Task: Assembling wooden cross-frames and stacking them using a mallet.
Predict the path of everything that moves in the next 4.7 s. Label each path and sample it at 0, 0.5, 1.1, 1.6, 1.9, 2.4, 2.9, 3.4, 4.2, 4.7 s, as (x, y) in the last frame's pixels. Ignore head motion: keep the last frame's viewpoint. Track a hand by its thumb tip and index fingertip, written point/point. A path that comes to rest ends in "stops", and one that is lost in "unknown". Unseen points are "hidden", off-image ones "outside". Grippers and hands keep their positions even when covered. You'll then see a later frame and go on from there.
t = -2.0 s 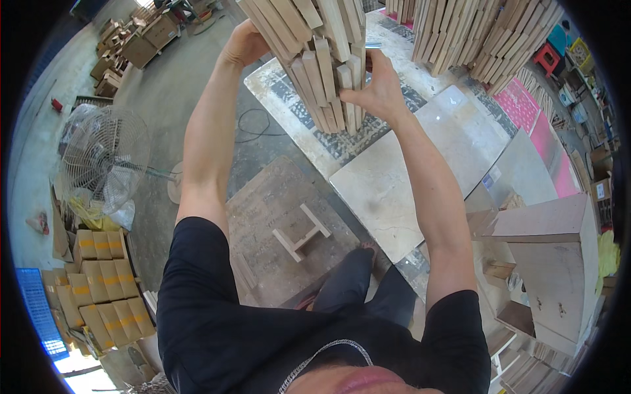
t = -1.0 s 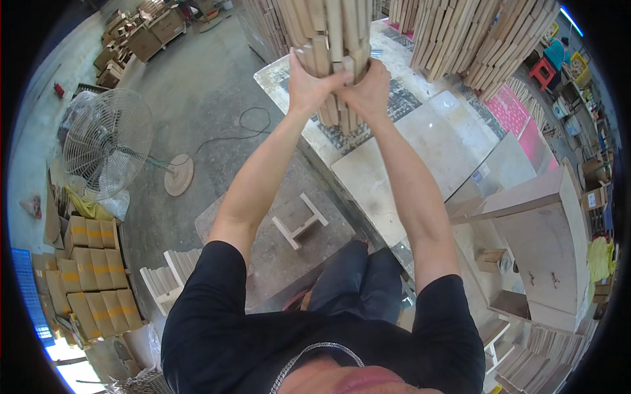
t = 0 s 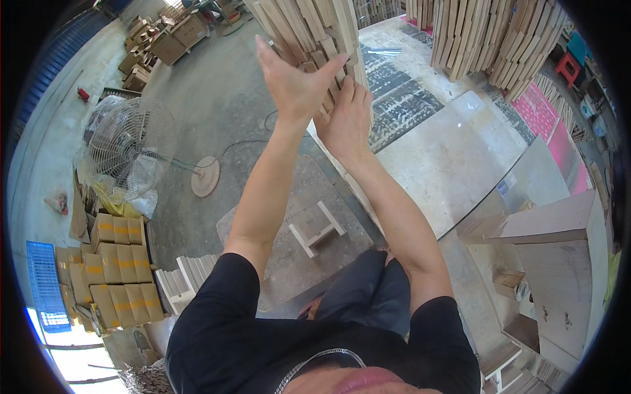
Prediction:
tall stack of wooden cross-frames: (323, 44) (317, 39) (324, 49) (329, 55) (323, 56) (326, 60) (318, 55) (317, 58) (322, 56) (322, 53)
left hand: (340, 60)/(258, 39) (331, 34)/(263, 23) (321, 22)/(267, 6) (339, 24)/(291, 12) (324, 28)/(271, 6) (323, 32)/(294, 20) outside outside outside (353, 77)/(283, 59)
right hand: (319, 110)/(350, 76) (325, 110)/(350, 76) (329, 107)/(352, 77) (332, 106)/(353, 77) stops

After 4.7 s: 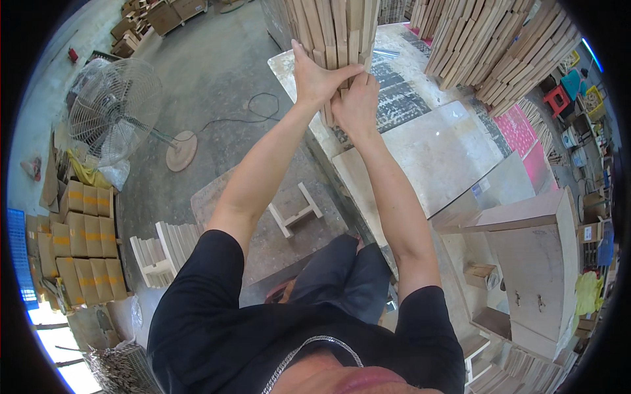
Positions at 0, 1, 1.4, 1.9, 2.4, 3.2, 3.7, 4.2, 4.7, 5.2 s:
tall stack of wooden cross-frames: (335, 41) (339, 49) (333, 43) (324, 45) (334, 45) (345, 48) stops
left hand: (360, 68)/(297, 40) (343, 77)/(317, 45) (312, 72)/(321, 47) (303, 74)/(322, 54) (312, 73)/(321, 47) (353, 12)/outside (357, 19)/outside (337, 19)/outside (298, 18)/(311, 5) (297, 22)/(314, 7)
right hand: (335, 89)/(355, 72) (363, 81)/(370, 81) (342, 95)/(371, 85) (353, 69)/(374, 66) (350, 80)/(382, 71) (359, 44)/(377, 31) (383, 57)/(394, 44) (354, 84)/(379, 60) (344, 103)/(382, 78) (353, 103)/(386, 79)

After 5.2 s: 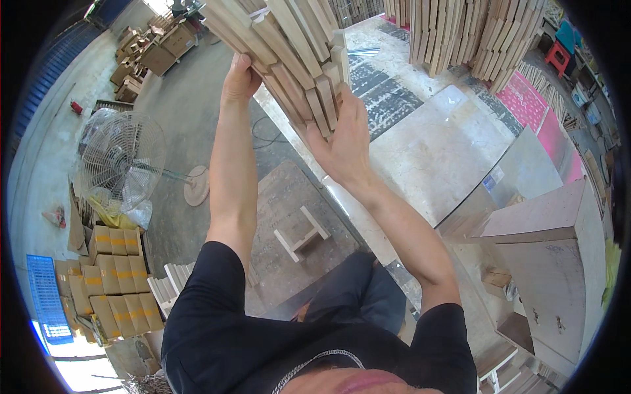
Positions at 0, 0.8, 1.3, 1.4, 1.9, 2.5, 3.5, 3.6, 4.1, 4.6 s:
tall stack of wooden cross-frames: (294, 64) (259, 65) (220, 75) (230, 73) (248, 83) (213, 101) (224, 116) (221, 118) (228, 114) (247, 95)
left hand: (237, 56)/(261, 31) (249, 59)/(272, 29) (255, 55)/(260, 19) (259, 38)/(252, 6) (278, 20)/outside (276, 18)/outside (297, 62)/(255, 28) (291, 57)/(252, 29) (290, 64)/(260, 25) (294, 33)/(246, 11)
right hand: (317, 123)/(346, 85) (287, 50)/(335, 13) (279, 44)/outside (275, 39)/outside (289, 43)/outside (279, 114)/(286, 71) (313, 105)/(315, 80) (313, 108)/(317, 85) (346, 93)/(359, 74) (300, 18)/outside

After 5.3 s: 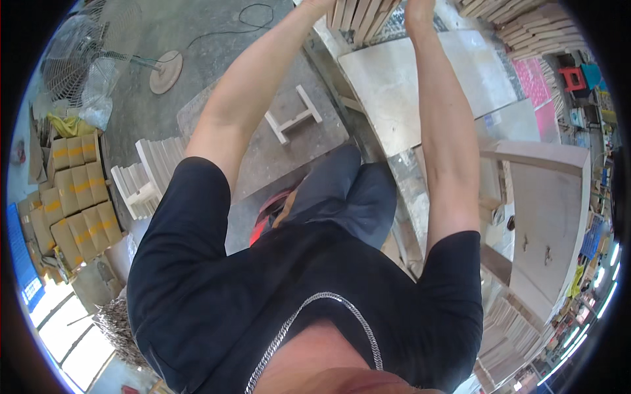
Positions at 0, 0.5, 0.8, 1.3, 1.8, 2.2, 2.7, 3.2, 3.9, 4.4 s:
tall stack of wooden cross-frames: (360, 15) (459, 118) stops
wooden H-shaped frame: (294, 117) (302, 116) (296, 113) (275, 81) (381, 289) (425, 303) (427, 282) (464, 245) (493, 210) (490, 209)
wooden H-shaped frame: hidden (467, 315) (464, 306) (467, 291) (457, 319) (420, 304) (428, 283) (461, 237) (493, 218) (491, 218)
left hand: outside (285, 119)/(272, 103) (285, 112)/(278, 105) (275, 84)/(272, 84) (369, 259)/(381, 252) (406, 294)/(402, 290) (415, 274)/(407, 271) (451, 236)/(451, 232) (493, 203)/(488, 190) (488, 203)/(484, 188)
right hand: outside (405, 278)/(405, 281) (452, 322)/(455, 323) (461, 298)/(467, 296) (446, 320)/(449, 315) (416, 306)/(412, 299) (421, 286)/(414, 282) (472, 251)/(456, 236) (466, 268)/(471, 264) (426, 288)/(436, 284)

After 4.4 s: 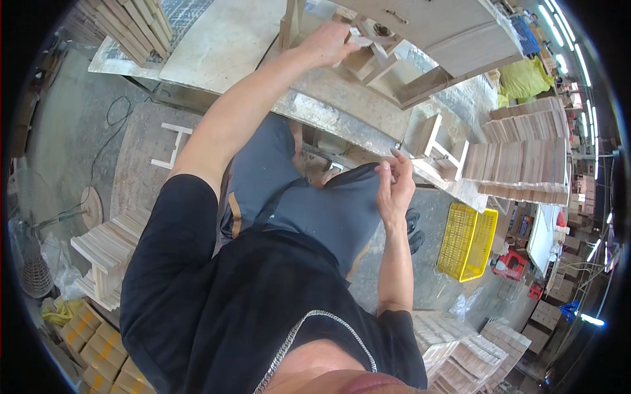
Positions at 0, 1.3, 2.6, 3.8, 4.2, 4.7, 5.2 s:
wooden H-shaped frame: (369, 49) (222, 45) stops
wooden H-shaped frame: (379, 55) (226, 47) stops
wooden H-shaped frame: (175, 147) (175, 147) (342, 166) (364, 45) (368, 44) (353, 79) outside
wooden H-shaped frame: (447, 151) (430, 151) (330, 153) (373, 55) (377, 54) (367, 81) (227, 1)
left hand: (360, 46)/(346, 41) (167, 111)/(167, 122) (325, 177)/(322, 178) (358, 42)/(343, 39) (358, 40)/(345, 37) (344, 60)/(333, 59) (194, 69)/(182, 54)
right hand: (386, 164)/(394, 153) (427, 179)/(429, 172) (345, 176)/(338, 175) (404, 74)/(407, 70) (384, 116)/(389, 107) (400, 131)/(390, 104) (256, 10)/(261, 7)

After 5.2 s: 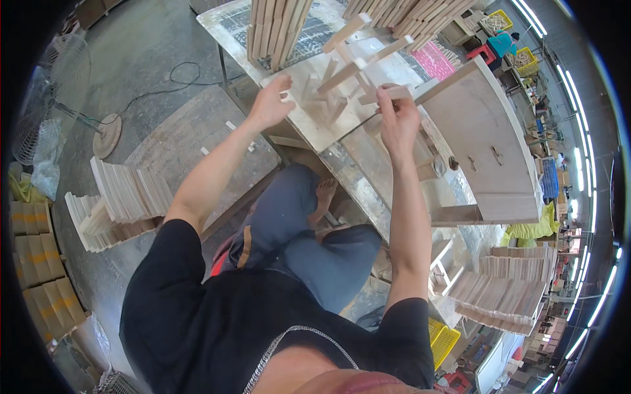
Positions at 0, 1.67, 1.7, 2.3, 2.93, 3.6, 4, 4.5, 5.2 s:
wooden H-shaped frame: (369, 63) (318, 79) (317, 75) (331, 85) stops
wooden H-shaped frame: (363, 71) (319, 86) (319, 81) (333, 90) stops
wooden H-shaped frame: (235, 138) (235, 138) (235, 138) (227, 146) (343, 238) (383, 219) (423, 183) (430, 161) (429, 165)
wooden H-shaped frame: (444, 266) (444, 266) (443, 259) (444, 264) (348, 226) (390, 224) (431, 189) (441, 175) (436, 179)
left hand: (289, 100)/(287, 78) (302, 90)/(287, 76) (304, 92)/(286, 77) (224, 161)/(218, 157) (319, 243)/(323, 231) (371, 217)/(368, 220) (398, 189)/(396, 177) (419, 158)/(412, 151) (419, 162)/(412, 153)
right hand: (378, 94)/(380, 92) (439, 266)/(446, 257) (440, 273)/(447, 265) (432, 288)/(439, 285) (349, 239)/(342, 235) (385, 235)/(376, 228) (434, 201)/(422, 193) (446, 190)/(441, 188) (429, 210)/(440, 204)

